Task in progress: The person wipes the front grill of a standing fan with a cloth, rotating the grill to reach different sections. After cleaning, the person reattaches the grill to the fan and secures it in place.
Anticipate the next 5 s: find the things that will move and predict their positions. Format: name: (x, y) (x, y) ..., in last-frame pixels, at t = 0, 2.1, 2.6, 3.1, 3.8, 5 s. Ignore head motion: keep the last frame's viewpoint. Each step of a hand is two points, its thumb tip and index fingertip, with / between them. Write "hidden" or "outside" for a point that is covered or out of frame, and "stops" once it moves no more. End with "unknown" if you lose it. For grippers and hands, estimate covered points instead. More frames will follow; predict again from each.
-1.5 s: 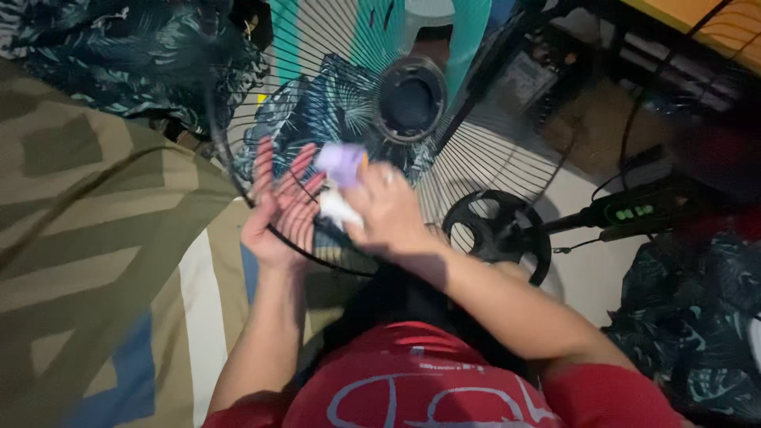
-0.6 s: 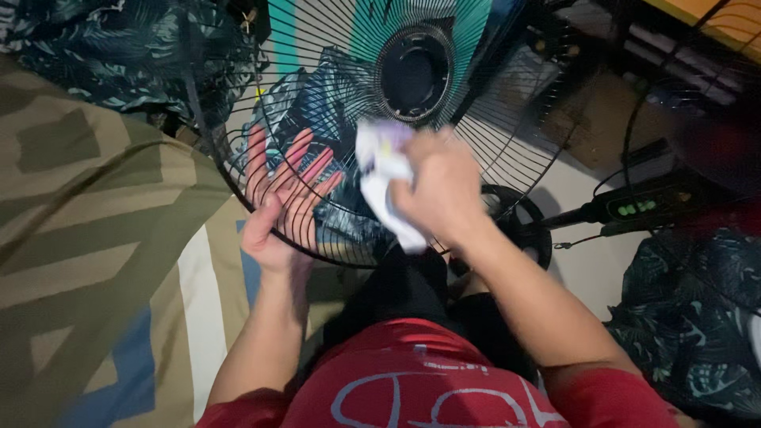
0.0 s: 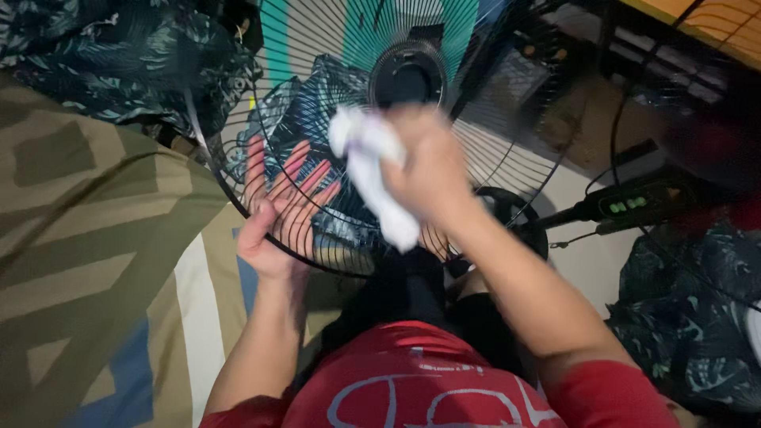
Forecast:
black wire fan grill: (407, 83) (416, 110) (426, 106) (391, 82) (402, 65) (436, 87)
white cloth with purple and orange print: (375, 166) hidden (269, 108) (493, 93) (406, 156) (456, 194)
left hand: (263, 205)/(258, 141) (269, 217)/(275, 152) (269, 206)/(281, 153) (242, 211)/(239, 147) (287, 185)/(262, 125) (323, 188)/(302, 125)

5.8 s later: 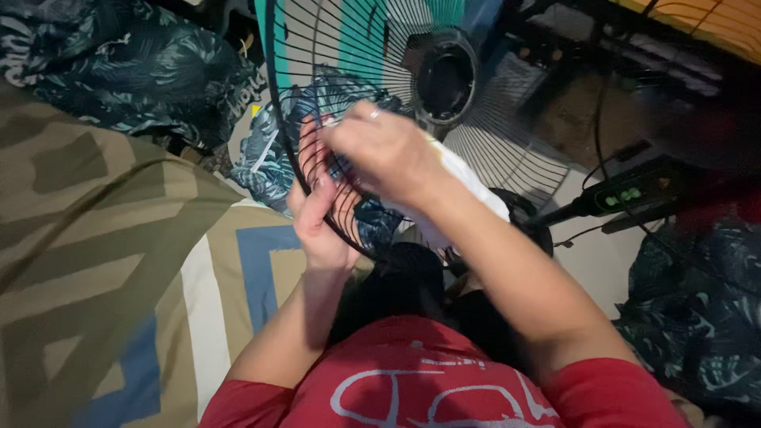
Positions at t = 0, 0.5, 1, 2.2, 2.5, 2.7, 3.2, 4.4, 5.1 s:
black wire fan grill: (442, 81) (447, 77) (462, 82) (465, 97) (463, 95) (462, 98) (467, 95) (492, 98) (478, 86)
white cloth with purple and orange print: (464, 190) (471, 204) (432, 205) (489, 208) (451, 223) (473, 193) (483, 196) (461, 217) (433, 218)
left hand: (321, 173)/(311, 118) (332, 181)/(317, 124) (355, 178)/(341, 126) (358, 174)/(346, 123) (359, 175)/(348, 127) (357, 167)/(340, 112) (343, 167)/(332, 112) (371, 189)/(360, 125) (351, 197)/(342, 133)
right hand: (352, 146)/(333, 132) (392, 128)/(390, 113) (393, 109)/(398, 101) (399, 156)/(395, 142) (399, 138)/(400, 129) (374, 157)/(377, 149) (385, 179)/(377, 166) (406, 109)/(408, 102) (410, 94)/(415, 88)

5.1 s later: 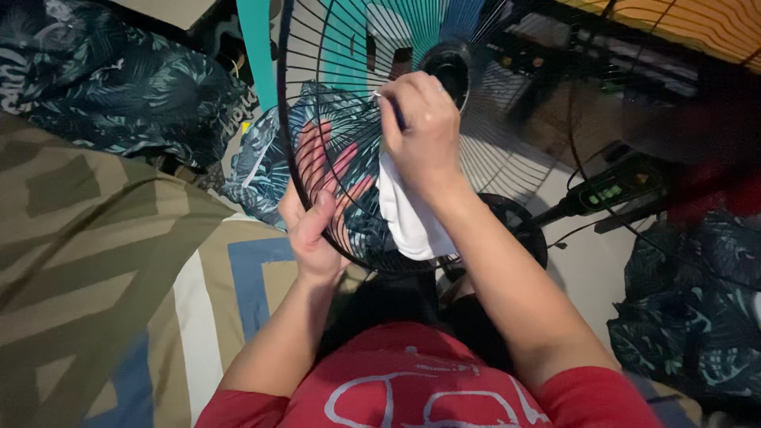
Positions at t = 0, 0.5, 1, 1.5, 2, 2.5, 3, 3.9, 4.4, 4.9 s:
black wire fan grill: (440, 83) (431, 85) (450, 98) (436, 103) (435, 99) (432, 100) (420, 98) (412, 94) (420, 94) (421, 97)
white cloth with purple and orange print: (409, 212) (413, 202) (428, 194) (389, 189) (387, 195) (385, 183) (386, 176) (381, 176) (384, 172) (393, 175)
left hand: (325, 195)/(316, 135) (314, 187)/(305, 133) (337, 197)/(331, 140) (328, 205)/(318, 146) (322, 207)/(317, 143) (320, 201)/(314, 138) (308, 204)/(300, 143) (298, 203)/(284, 142) (302, 205)/(289, 142) (300, 209)/(295, 146)
right hand: (378, 95)/(382, 88) (400, 94)/(403, 86) (358, 84)/(357, 72) (359, 77)/(368, 71) (378, 103)/(366, 68) (366, 70)/(368, 54) (377, 54)/(377, 46) (359, 60)/(362, 48) (376, 52)/(382, 41) (388, 50)/(392, 36)

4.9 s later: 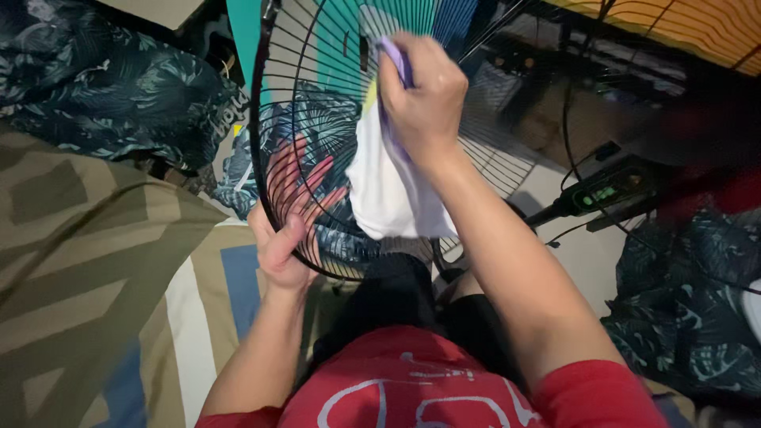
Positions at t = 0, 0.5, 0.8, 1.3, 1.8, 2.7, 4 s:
black wire fan grill: (419, 97) (418, 99) (415, 93) (404, 95) (410, 96) (375, 140) (385, 136)
white cloth with purple and orange print: (390, 176) (396, 168) (399, 157) (392, 159) (430, 135) (420, 131) (404, 128)
left hand: (296, 212)/(290, 147) (288, 210)/(287, 144) (286, 223)/(280, 143) (275, 217)/(270, 147) (258, 196)/(270, 153) (168, 173)/(210, 141) (231, 176)/(255, 149)
right hand: (384, 49)/(388, 35) (399, 37)/(406, 33) (407, 29)/(415, 21) (393, 39)/(399, 27) (450, 25)/outside (520, 157)/(534, 121) (426, 31)/(427, 26)

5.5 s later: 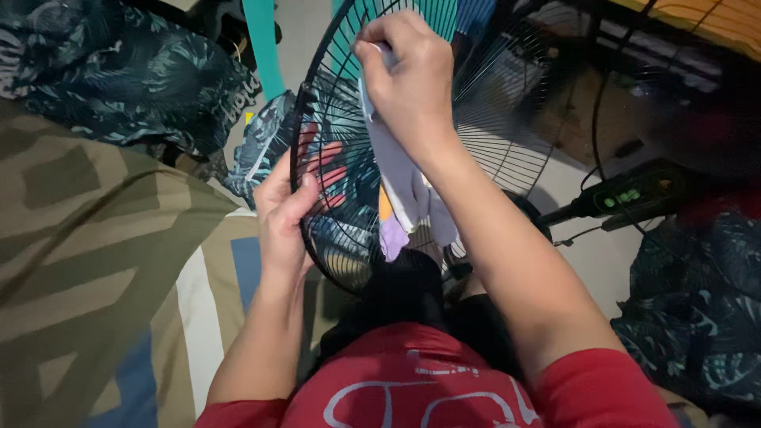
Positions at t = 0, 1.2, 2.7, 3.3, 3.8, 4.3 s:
black wire fan grill: (430, 128) (446, 141) (438, 127) (421, 120) (412, 118) (411, 125)
white cloth with purple and orange print: (402, 184) (422, 230) (440, 175) (423, 195) (434, 176) hidden
left hand: (313, 175)/(316, 132) (309, 180)/(313, 130) (296, 190)/(299, 134) (271, 192)/(278, 138) (256, 196)/(264, 134) (260, 199)/(266, 139)
right hand: (365, 50)/(369, 44) (394, 111)/(394, 101) (443, 11)/outside (412, 56)/(418, 48) (440, 19)/(447, 10) unknown

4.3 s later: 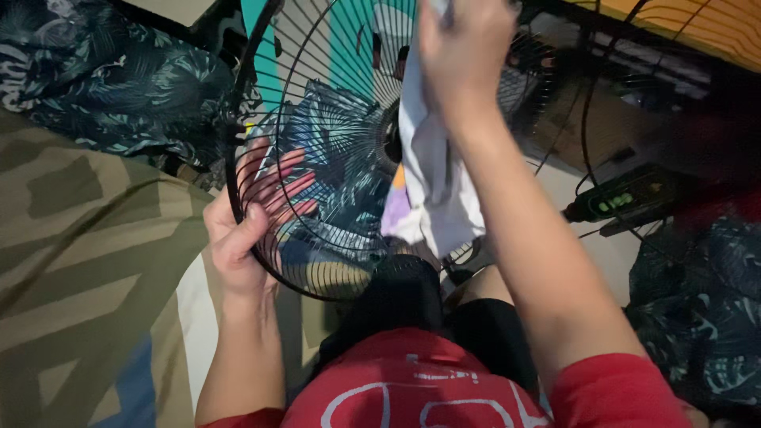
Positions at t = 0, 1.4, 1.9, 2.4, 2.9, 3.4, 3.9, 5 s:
black wire fan grill: (407, 128) (402, 120) (400, 119) (404, 116) (398, 110) (396, 120) (348, 45) (394, 150)
white cloth with purple and orange print: hidden (436, 193) (447, 177) (459, 165) (438, 186) (445, 188) (485, 83) (520, 156)
left hand: (258, 203)/(263, 144) (241, 200)/(250, 139) (230, 202)/(244, 143) (228, 202)/(242, 140) (234, 192)/(244, 131) (221, 203)/(230, 142) (215, 199)/(222, 145) (203, 153)/(219, 109)

